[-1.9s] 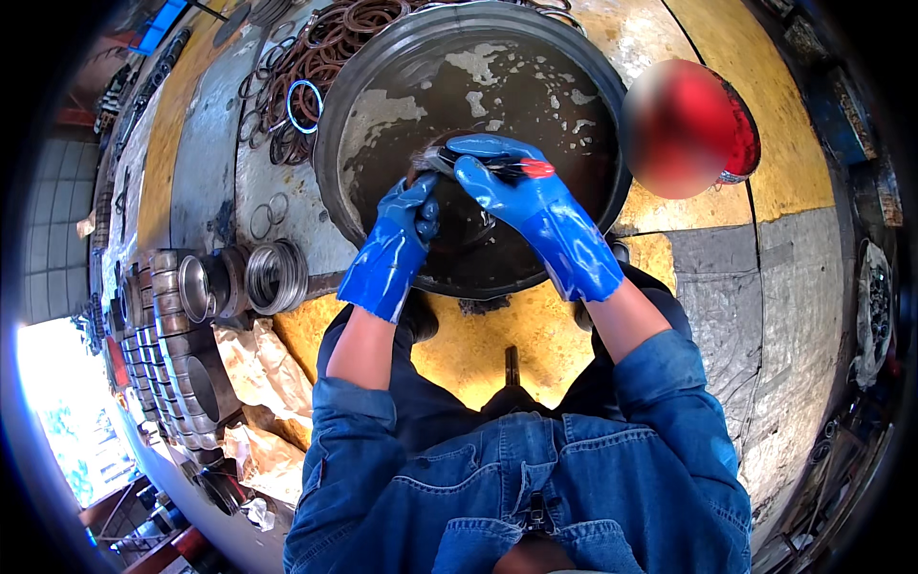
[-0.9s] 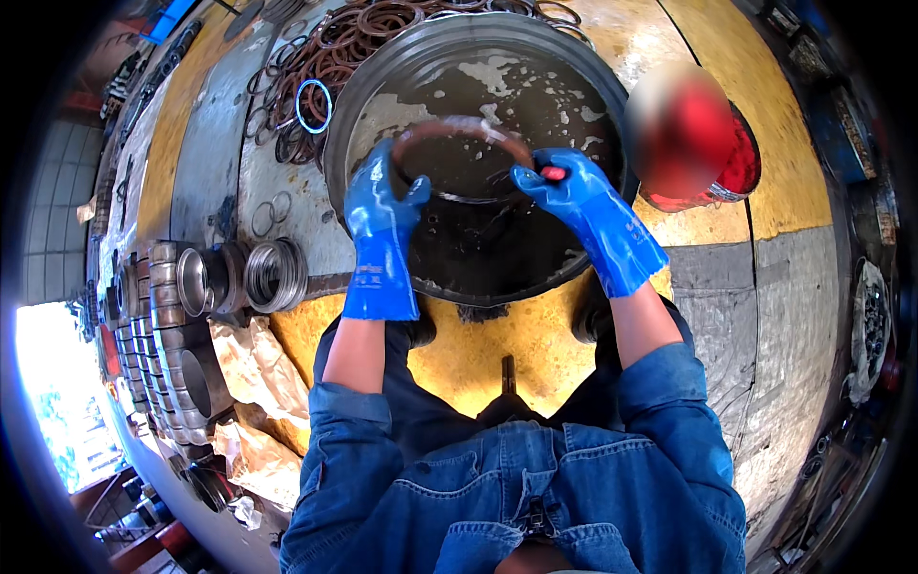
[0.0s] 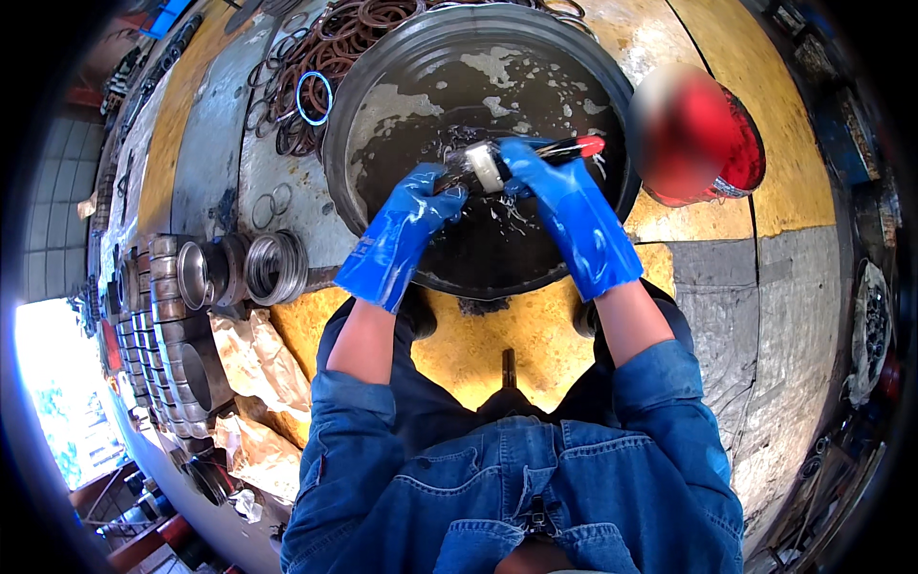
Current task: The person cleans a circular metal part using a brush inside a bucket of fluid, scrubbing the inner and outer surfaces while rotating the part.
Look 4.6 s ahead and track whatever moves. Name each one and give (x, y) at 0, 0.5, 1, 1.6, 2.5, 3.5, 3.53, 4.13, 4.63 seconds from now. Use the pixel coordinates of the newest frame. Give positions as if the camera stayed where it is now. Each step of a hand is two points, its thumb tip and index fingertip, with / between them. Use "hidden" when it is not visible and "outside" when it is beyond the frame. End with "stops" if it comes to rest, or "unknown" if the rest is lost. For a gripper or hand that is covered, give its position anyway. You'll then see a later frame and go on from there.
brown metal ring: (466, 179) (443, 191) (459, 170) (464, 174) (473, 173) (455, 144) (453, 144) (439, 182) (452, 165)
brush with red-tipped black handle: (524, 159) (498, 195) (504, 184) (503, 186) (511, 184) (533, 172) (532, 172) (548, 174) (507, 177)
left hand: (461, 192)/(455, 182) (426, 172)/(432, 164) (449, 171)/(454, 163) (459, 175)/(465, 170) (465, 175)/(470, 170) (419, 166)/(409, 143) (418, 167)/(399, 138) (425, 163)/(424, 167) (443, 166)/(447, 159)
right hand: (504, 143)/(500, 144) (494, 184)/(487, 167) (490, 193)/(490, 190) (506, 179)/(496, 157) (511, 186)/(504, 169) (511, 175)/(512, 178) (510, 177)/(514, 177) (525, 179)/(530, 171) (492, 183)/(491, 177)

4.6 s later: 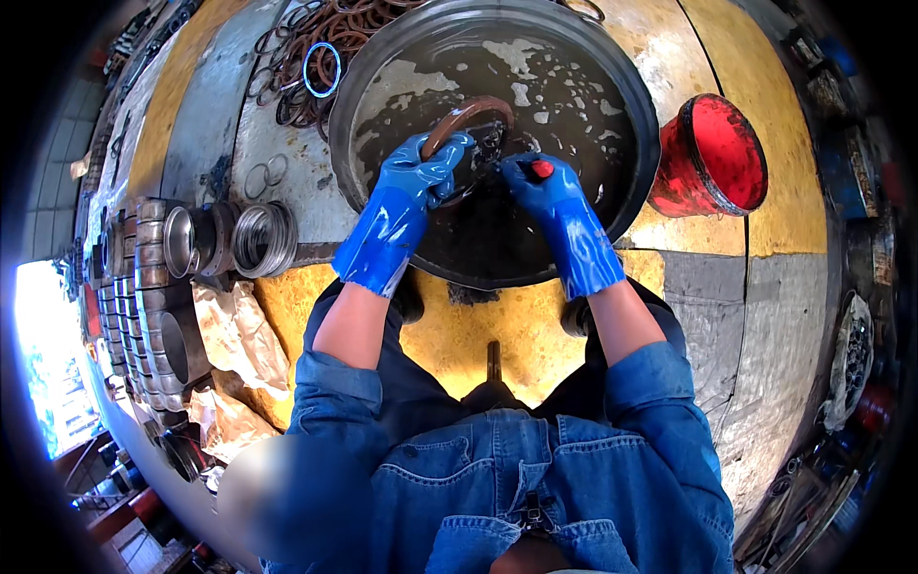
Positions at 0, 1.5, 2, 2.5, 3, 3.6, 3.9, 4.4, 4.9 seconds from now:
brown metal ring: (468, 149) (491, 151) (515, 183) (471, 168) (494, 171) (469, 168) (451, 169) (466, 160) (463, 157)
brush with red-tipped black handle: (519, 168) (542, 185) (600, 162) (547, 177) (562, 173) (550, 153) (536, 160) (544, 158) (509, 170)
left hand: (459, 148)/(463, 142) (494, 148)/(495, 155) (520, 207)/(524, 195) (486, 162)/(466, 152) (474, 169)/(469, 160) (447, 154)/(455, 145) (420, 151)/(430, 140) (448, 152)/(454, 137) (453, 152)/(457, 140)
right hand: (504, 172)/(502, 166) (534, 180)/(538, 172) (567, 148)/(569, 143) (505, 176)/(503, 176) (532, 158)/(521, 163) (544, 158)/(533, 172) (514, 157)/(514, 158) (529, 150)/(523, 159) (504, 159)/(492, 136)

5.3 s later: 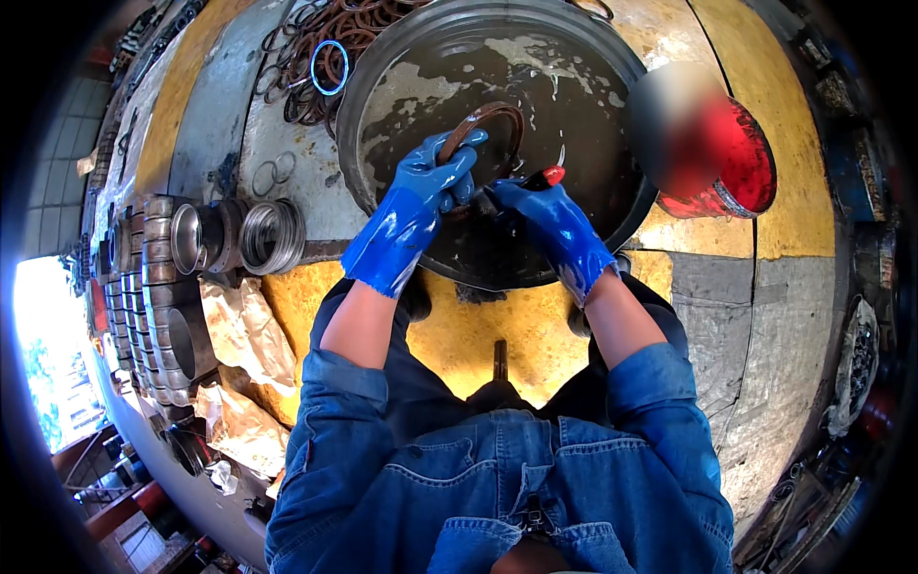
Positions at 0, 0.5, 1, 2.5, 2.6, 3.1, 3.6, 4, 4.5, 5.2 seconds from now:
brown metal ring: (480, 155) (469, 130) (488, 176) (477, 184) (472, 181) (456, 157) (471, 164) (466, 156) (487, 158) (477, 132)
brush with red-tipped black handle: (516, 191) (536, 170) (517, 194) (508, 147) (521, 141) (513, 195) (543, 146) (516, 195) (523, 178) (549, 169)
left hand: (468, 153)/(474, 138) (396, 134)/(419, 111) (467, 174)/(474, 141) (445, 158)/(453, 149) (447, 159)/(456, 149) (437, 146)/(441, 130) (451, 152)/(457, 137) (450, 149)/(454, 134) (472, 157)/(476, 142) (431, 141)/(428, 119)
right hand: (499, 187)/(491, 190) (533, 157)/(521, 166) (518, 187)/(521, 173) (497, 152)/(494, 131) (514, 143)/(514, 128) (509, 194)/(511, 209) (533, 146)/(530, 133) (503, 194)/(501, 193) (512, 181)/(508, 185) (524, 168)/(527, 181)

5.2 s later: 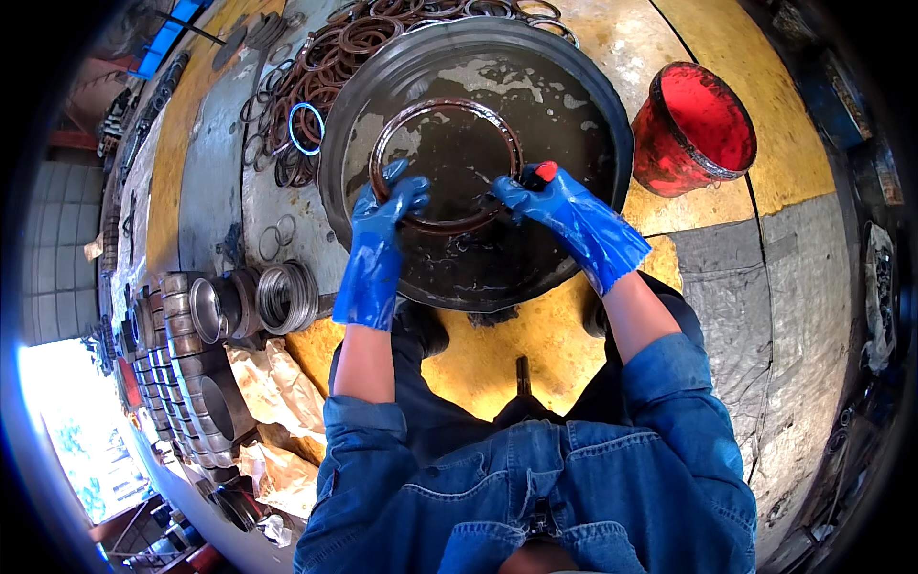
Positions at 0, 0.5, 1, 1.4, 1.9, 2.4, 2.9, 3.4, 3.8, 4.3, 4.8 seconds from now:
brown metal ring: (446, 165) (468, 192) (456, 208) (436, 205) (451, 196) (436, 189) (439, 185) (448, 187) (470, 191) (457, 194) (427, 188)
brush with red-tipped black handle: (522, 184) (521, 191) (467, 191) (514, 188) (509, 155) (513, 164) (504, 202) (504, 180) (491, 220) (494, 202) (478, 219)
left hand: (405, 184)/(400, 163) (454, 204)/(452, 192) (430, 193)/(430, 187) (414, 189)/(419, 177) (433, 189)/(436, 177) (416, 186)/(418, 171) (417, 185)/(421, 169) (435, 193)/(438, 179) (454, 198)/(456, 185) (439, 194)/(441, 180) (400, 180)/(405, 168)
right hand: (498, 188)/(505, 200) (518, 190)/(524, 182) (457, 195)/(449, 176) (512, 178)/(510, 180) (489, 166)/(482, 155) (500, 168)/(493, 157) (490, 213)/(488, 209) (497, 180)/(488, 168) (476, 212)/(470, 214) (493, 205)/(485, 184) (471, 220)/(462, 215)

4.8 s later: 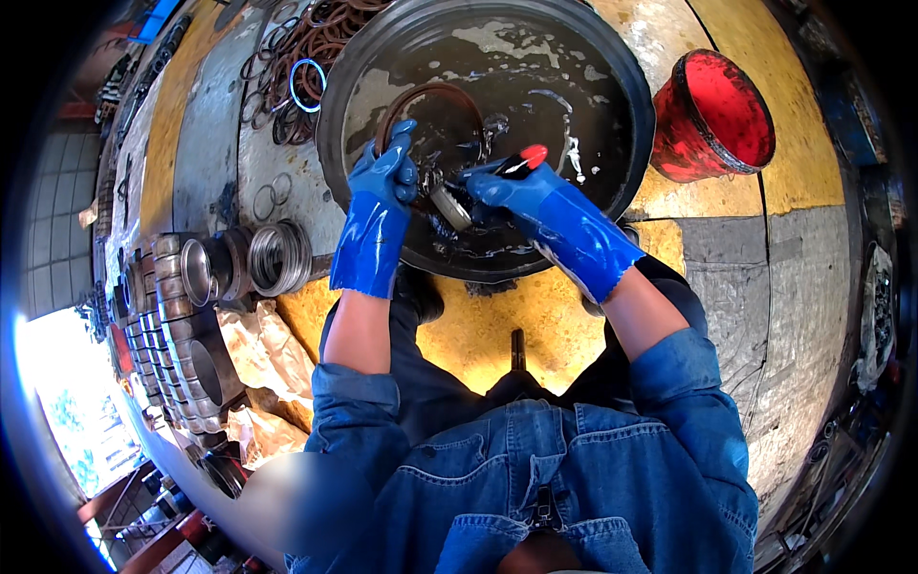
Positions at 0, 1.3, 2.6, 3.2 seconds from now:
brown metal ring: (432, 148) (452, 153) (466, 152) (438, 118)
brush with red-tipped black handle: (485, 184) (526, 167) (512, 143) (543, 147)
left hand: (404, 138)/(409, 126) (424, 154)/(441, 142) (430, 144)/(461, 154) (463, 159)/(464, 167)
right hand: (478, 184)/(468, 178) (513, 165)/(511, 171) (504, 143)/(501, 125) (530, 152)/(525, 146)

